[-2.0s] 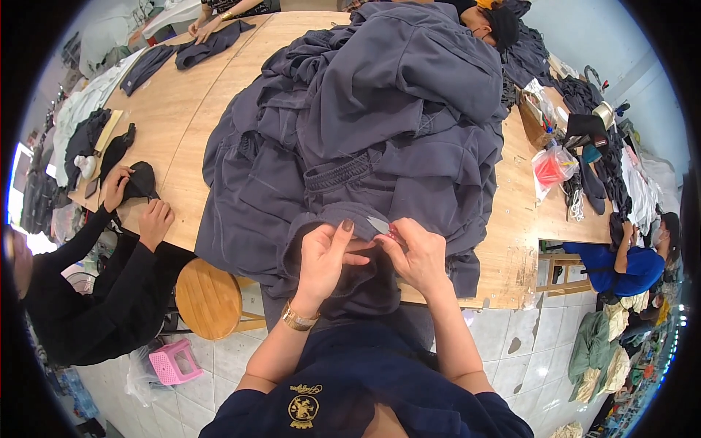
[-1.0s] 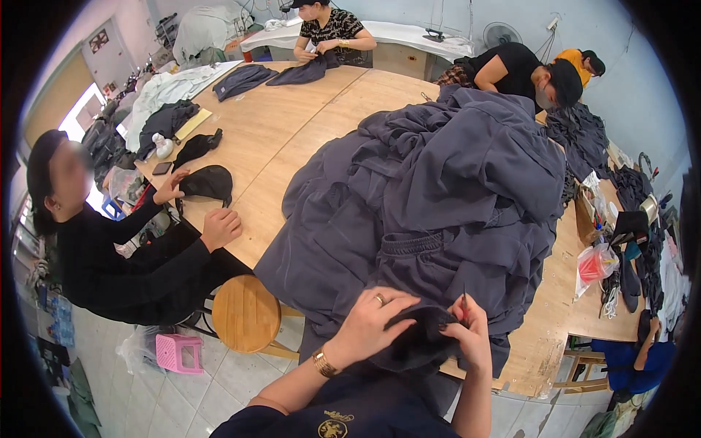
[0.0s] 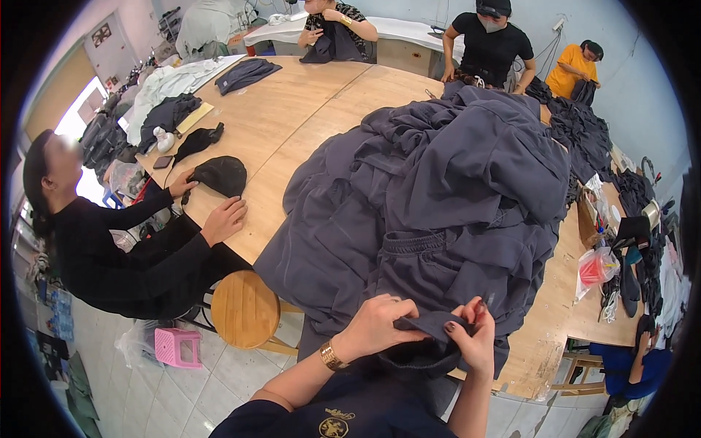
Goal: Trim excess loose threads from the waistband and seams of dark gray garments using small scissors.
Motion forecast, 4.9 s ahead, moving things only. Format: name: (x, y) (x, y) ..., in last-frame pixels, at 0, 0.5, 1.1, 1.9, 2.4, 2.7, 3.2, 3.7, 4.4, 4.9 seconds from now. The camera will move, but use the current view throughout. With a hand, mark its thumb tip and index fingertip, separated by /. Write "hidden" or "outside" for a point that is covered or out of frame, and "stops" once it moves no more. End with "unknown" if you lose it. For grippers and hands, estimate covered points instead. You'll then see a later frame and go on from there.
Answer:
small red-handled thread snips: (482, 308) (521, 310) (515, 299) (501, 303) (494, 302) (488, 301) (471, 305) (462, 304) (447, 314) (440, 312)
dark gray shorts with elastic waistband: (425, 345) (432, 340) (414, 310) (422, 331) (428, 326) (424, 334) (414, 334) stops
left hand: (421, 335)/(414, 318) (388, 331)/(381, 311) (355, 257)/(381, 258) (415, 296)/(411, 292) (414, 304)/(421, 290) (429, 310)/(433, 303) (423, 304)/(421, 287) (421, 307)/(425, 292) (417, 303)/(419, 291) (416, 303)/(420, 293)
right hand: (447, 326)/(471, 320) (494, 316)/(509, 317) (486, 294)/(499, 307) (472, 299)/(485, 312) (466, 298)/(478, 313) (458, 298)/(470, 312) (437, 303)/(451, 310) (441, 304)/(450, 298) (435, 319)/(449, 323) (430, 317)/(446, 322)

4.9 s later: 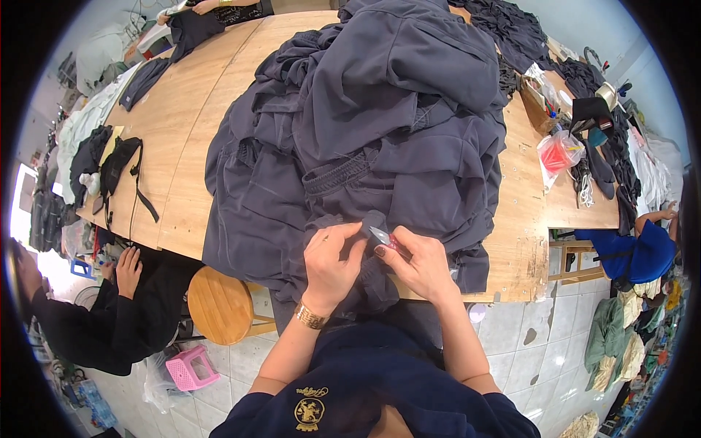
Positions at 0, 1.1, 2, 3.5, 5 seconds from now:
left hand: (358, 239)/(356, 227) (359, 241)/(360, 229) (359, 242)/(366, 235) (357, 245)/(366, 247) (364, 254)/(369, 246)

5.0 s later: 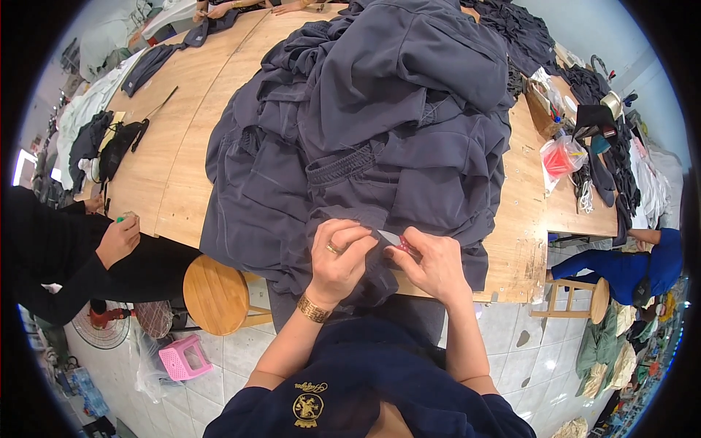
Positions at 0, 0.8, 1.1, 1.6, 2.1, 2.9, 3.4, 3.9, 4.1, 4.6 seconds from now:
small red-handled thread snips: (399, 242) (440, 206) (406, 229) (451, 226) (485, 194) (437, 212) (454, 213) (418, 211) (414, 212) (424, 208)
dark gray shorts with elastic waistband: (368, 269) (401, 256) (373, 267) (395, 257) (377, 242) (374, 262) (374, 264) (363, 275) (366, 279) (373, 278)
left hand: (366, 246)/(372, 239) (382, 240)/(378, 214) (374, 226)/(377, 197) (393, 243)/(386, 222) (339, 230)/(337, 217) (348, 216)/(341, 205) (359, 240)/(350, 232) (373, 242)/(371, 241) (371, 244)/(369, 229) (375, 246)/(372, 223)
right hand: (388, 251)/(413, 251) (413, 211)/(422, 218) (383, 236)/(399, 226) (421, 229)/(432, 216) (454, 224)/(465, 206) (410, 230)/(423, 222) (429, 215)/(441, 219) (384, 231)/(404, 226) (382, 229)/(401, 226) (388, 227)/(409, 224)

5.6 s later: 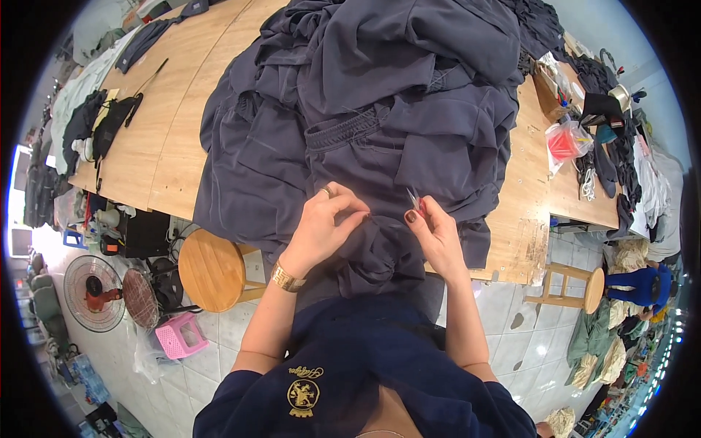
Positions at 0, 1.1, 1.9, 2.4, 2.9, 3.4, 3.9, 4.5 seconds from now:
small red-handled thread snips: (418, 205) (379, 225) (410, 203) (395, 213) (435, 199) (422, 195) (402, 221) (397, 222)
dark gray shorts with elastic waistband: (375, 260) (355, 259) (378, 263) stops
left hand: (361, 216)/(363, 206) (358, 202)/(358, 201) (377, 235)/(368, 226) (381, 233)/(379, 203) (376, 230)/(383, 213) (374, 229)/(380, 216) stops
right hand: (406, 212)/(424, 222) (374, 232)/(397, 232) (397, 219)/(390, 222) (395, 216)/(390, 212) (413, 205)/(410, 201) (402, 203)/(399, 208) (400, 228)/(420, 227) (398, 229)/(413, 225)

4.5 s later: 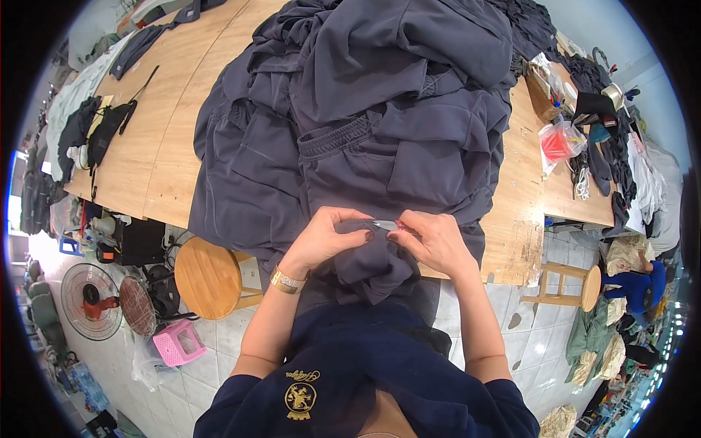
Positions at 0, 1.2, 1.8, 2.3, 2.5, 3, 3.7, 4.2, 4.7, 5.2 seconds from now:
small red-handled thread snips: (392, 227) (419, 208) (393, 232) (445, 229) (445, 214) (436, 208) (439, 191) (422, 215) (405, 228) (402, 225)
dark gray shorts with elastic waistband: (370, 265) (368, 260) (349, 234) (380, 254) (379, 253) (375, 258) stops
left hand: (370, 237)/(374, 227) (362, 226)/(368, 217) (330, 196)/(330, 181) (380, 238)/(376, 216) (381, 234)/(374, 220) (383, 231)/(382, 227) (383, 235)/(382, 213) (377, 230)/(380, 221) (381, 232)/(382, 223) (382, 236)/(382, 223)
right hand: (392, 234)/(408, 230) (411, 212)/(419, 218) (370, 249)/(390, 230) (412, 227)/(432, 224) (408, 224)/(430, 219) (397, 231)/(419, 222) (396, 214)/(421, 208) (425, 218)/(433, 228) (401, 236)/(420, 236) (397, 235)/(418, 233)

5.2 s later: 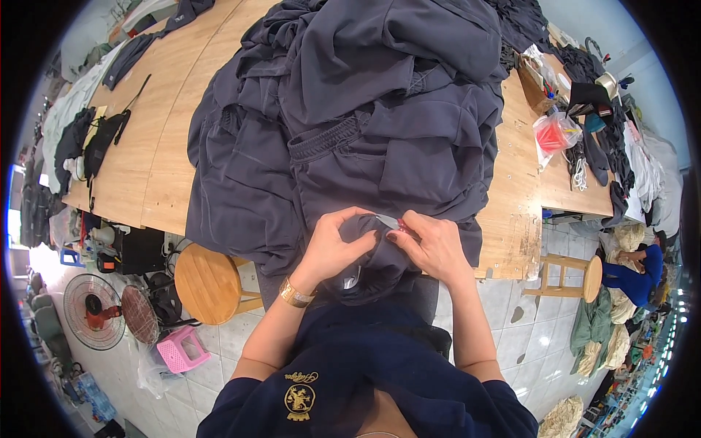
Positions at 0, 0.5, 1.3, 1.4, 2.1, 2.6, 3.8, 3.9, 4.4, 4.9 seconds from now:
small red-handled thread snips: (395, 224) (423, 204) (388, 243) (417, 227) (453, 214) (454, 217) (617, 75) (587, 86) (582, 156) (476, 173)
dark gray shorts with elastic waistband: (370, 261) (370, 258) (338, 230) (342, 225) (360, 221) (361, 238) (376, 116) stops
left hand: (376, 235)/(375, 223) (373, 229)/(374, 219) (297, 175)/(304, 157) (295, 171)/(305, 156) (290, 173)/(317, 162) (285, 204)/(303, 169) unknown
right hand: (391, 235)/(411, 231) (416, 210)/(416, 225) (368, 254)/(395, 250) (383, 242)/(404, 242) (423, 234)/(439, 230) (417, 246)/(437, 227) (581, 51)/(580, 59) (568, 75)/(560, 83) (560, 143)/(553, 153) (446, 166)/(443, 180)

